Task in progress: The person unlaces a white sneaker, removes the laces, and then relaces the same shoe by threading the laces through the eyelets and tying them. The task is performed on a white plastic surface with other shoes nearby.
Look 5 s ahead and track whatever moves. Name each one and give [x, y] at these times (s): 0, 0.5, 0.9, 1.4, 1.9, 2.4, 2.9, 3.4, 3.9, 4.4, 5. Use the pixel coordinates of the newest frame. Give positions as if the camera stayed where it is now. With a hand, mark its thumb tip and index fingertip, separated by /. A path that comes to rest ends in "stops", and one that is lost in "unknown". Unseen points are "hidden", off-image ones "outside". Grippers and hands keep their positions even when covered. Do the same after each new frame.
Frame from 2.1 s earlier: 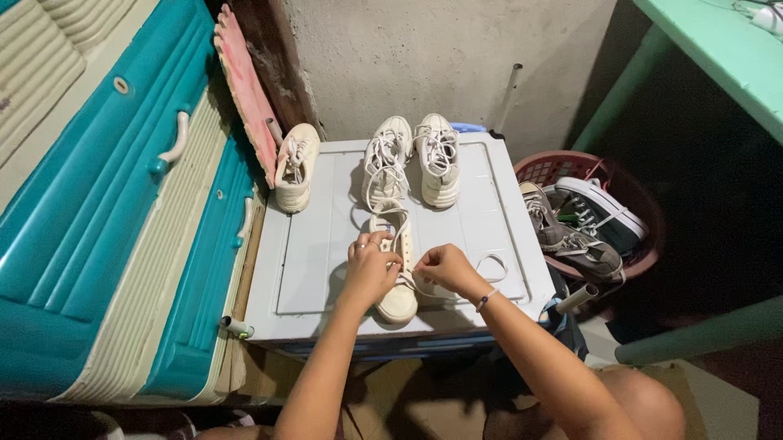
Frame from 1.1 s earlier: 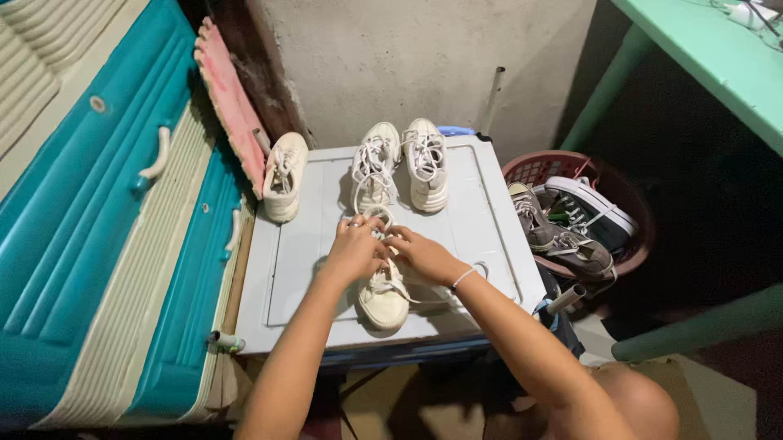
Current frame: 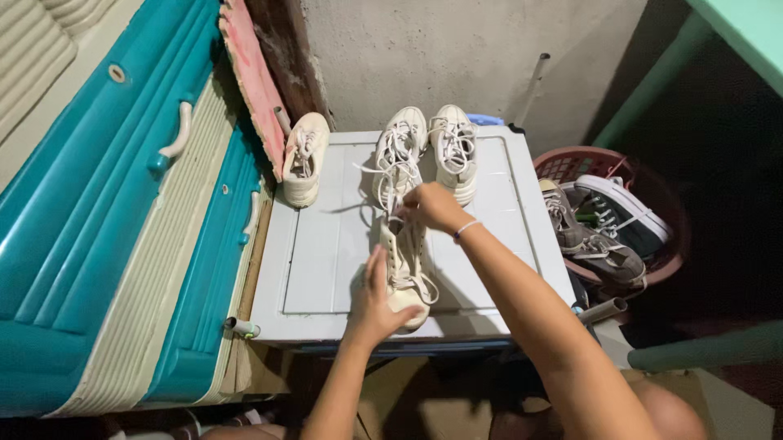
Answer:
white shoelace: [405, 259] [413, 238] [404, 239] [394, 259] [400, 256] [397, 255] [398, 256] [395, 256] [395, 260] [403, 251] [417, 245]
left hand: [418, 306]/[379, 252] [424, 314]/[386, 250] [424, 315]/[387, 252] [424, 313]/[387, 251] [423, 312]/[387, 252] [424, 315]/[387, 251] [422, 309]/[379, 250] [410, 306]/[378, 249] [420, 309]/[380, 251] [420, 308]/[379, 251] [396, 276]/[383, 247]
right hand: [399, 212]/[407, 210] [415, 152]/[421, 155] [418, 160]/[432, 130] [407, 281]/[404, 270] [414, 239]/[413, 236] [412, 253]/[417, 248] [415, 238]/[422, 217] [402, 257]/[407, 254] [400, 240]/[405, 235] [412, 205]/[414, 210] [445, 167]/[444, 166]

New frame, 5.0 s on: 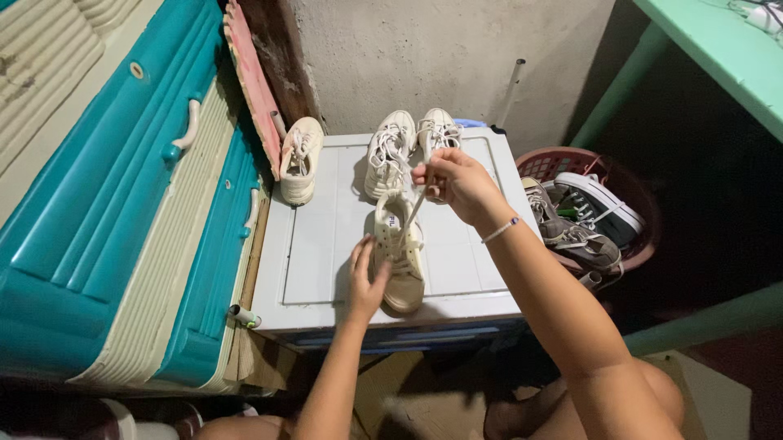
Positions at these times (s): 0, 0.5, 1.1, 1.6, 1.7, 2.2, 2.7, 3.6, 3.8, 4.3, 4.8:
white shoelace: [407, 227] [444, 220] [436, 236] [464, 248] [469, 256] [437, 268] [429, 260] [428, 265] [425, 265] stops
left hand: [390, 263]/[377, 236] [407, 255]/[399, 244] [341, 175]/[316, 154] [448, 281]/[453, 243] [455, 292]/[460, 256] [456, 300]/[453, 302] [408, 255]/[405, 247] [401, 262]/[404, 248] stops
right hand: [429, 154]/[429, 154] [530, 127]/[520, 115] [612, 114]/[606, 101] [504, 198]/[489, 181] [502, 198]/[492, 180] [459, 246]/[448, 230] [434, 246]/[436, 245] [423, 246]/[423, 245] [418, 256]/[419, 255] stops

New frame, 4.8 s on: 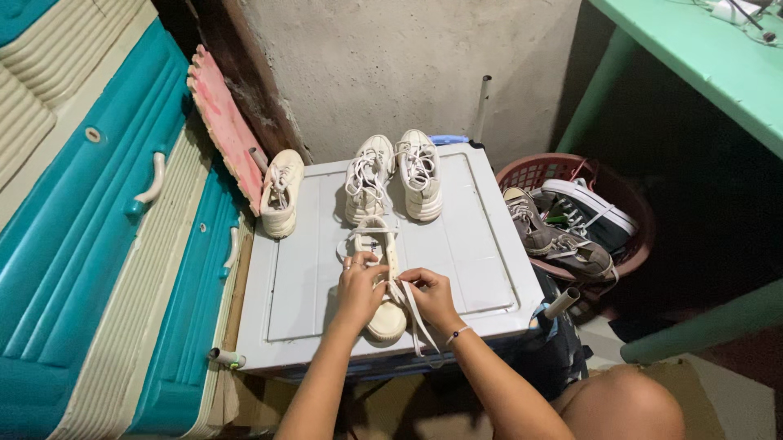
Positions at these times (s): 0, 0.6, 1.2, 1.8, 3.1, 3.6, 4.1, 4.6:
white shoelace: [406, 295] [402, 292] [376, 267] [385, 282] [376, 246] [383, 274] [368, 245] [369, 241]
left hand: [386, 285]/[387, 271] [388, 281]/[389, 273] [341, 177]/[336, 180] [378, 275]/[381, 268] [356, 195]/[354, 193] [390, 274]/[386, 267] [387, 278]/[387, 278] [393, 277]/[384, 273]

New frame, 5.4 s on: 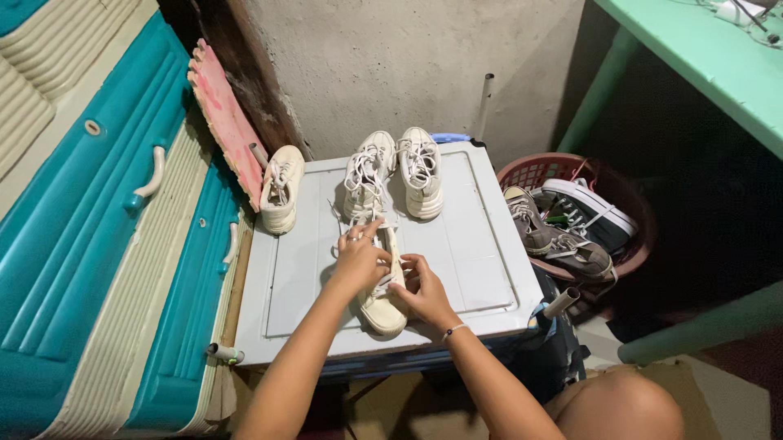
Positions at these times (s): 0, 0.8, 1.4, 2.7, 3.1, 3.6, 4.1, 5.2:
white shoelace: [377, 284] [381, 280] [379, 255] [364, 253] [368, 259] [360, 271] [329, 286] [353, 265]
left hand: [385, 276]/[390, 264] [389, 266]/[392, 264] [367, 251]/[366, 243] [370, 314]/[362, 289] [370, 316]/[363, 290] [373, 316]/[364, 290] [377, 306]/[365, 292] [365, 305]/[368, 294]
right hand: [391, 286]/[402, 258] [394, 288]/[405, 269] [397, 281]/[407, 268] [385, 266]/[390, 263] [386, 269]/[392, 264] [354, 269]/[365, 272] [246, 264]/[262, 269] [379, 268]/[371, 254]

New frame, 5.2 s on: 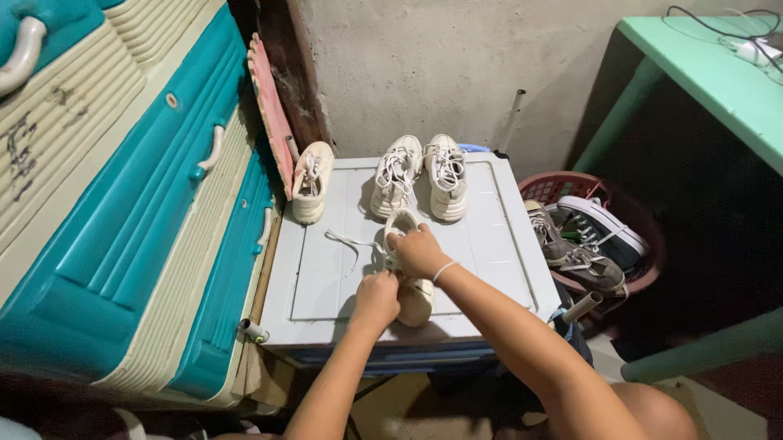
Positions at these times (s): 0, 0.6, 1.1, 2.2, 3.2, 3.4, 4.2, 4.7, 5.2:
white shoelace: [379, 257] [382, 266] [383, 279] [398, 304] [423, 287] [421, 288] [417, 294] [419, 294] [404, 285]
left hand: [389, 295]/[392, 285] [385, 279]/[384, 276] [363, 279]/[363, 285] [448, 273]/[449, 272] [379, 264]/[397, 241] [382, 264]/[400, 242] [390, 256]/[392, 239] stops
right hand: [404, 261]/[398, 248] [400, 260]/[391, 232] [424, 212]/[418, 203] [403, 304]/[395, 294] [402, 264]/[395, 259] [397, 264]/[389, 262] [394, 268]/[381, 265] [392, 271]/[378, 271] [408, 272]/[404, 264]

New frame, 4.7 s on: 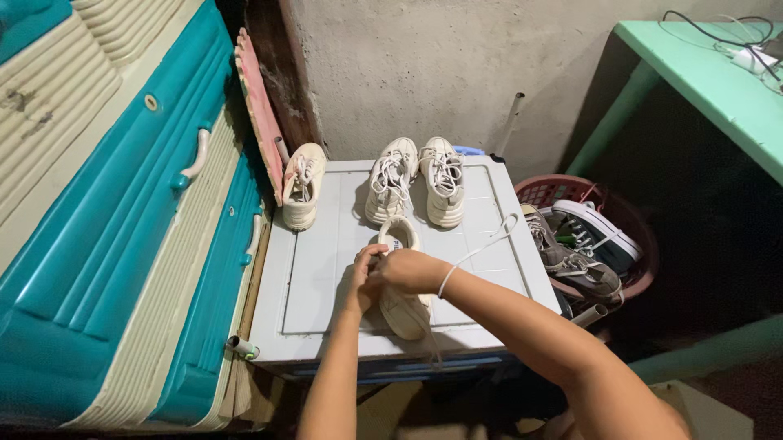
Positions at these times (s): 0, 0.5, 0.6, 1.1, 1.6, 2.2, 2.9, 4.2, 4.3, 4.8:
white low-top sneaker: [401, 285] [400, 281] [400, 281] [406, 278] [401, 278] [411, 275] [405, 284] [437, 301] stops
white shoelace: [416, 306] [400, 296] [400, 296] [412, 268] [419, 249] [432, 258] [423, 278] [444, 282] [446, 285] [434, 273]
left hand: [387, 269]/[386, 250] [384, 265]/[381, 249] [385, 263]/[382, 247] [387, 264]/[385, 250] [386, 266]/[384, 253] [389, 263]/[387, 249] [410, 266]/[407, 265] [419, 59]/[428, 79] [415, 28]/[426, 53] [403, 229]/[395, 225]
right hand: [387, 282]/[372, 282] [403, 282]/[400, 274] [403, 282]/[399, 273] [428, 179]/[433, 179] [516, 74]/[511, 76] [458, 176]/[459, 178] [435, 281]/[444, 291] [567, 63]/[564, 72] [566, 47]/[563, 62] [572, 63]/[563, 76]

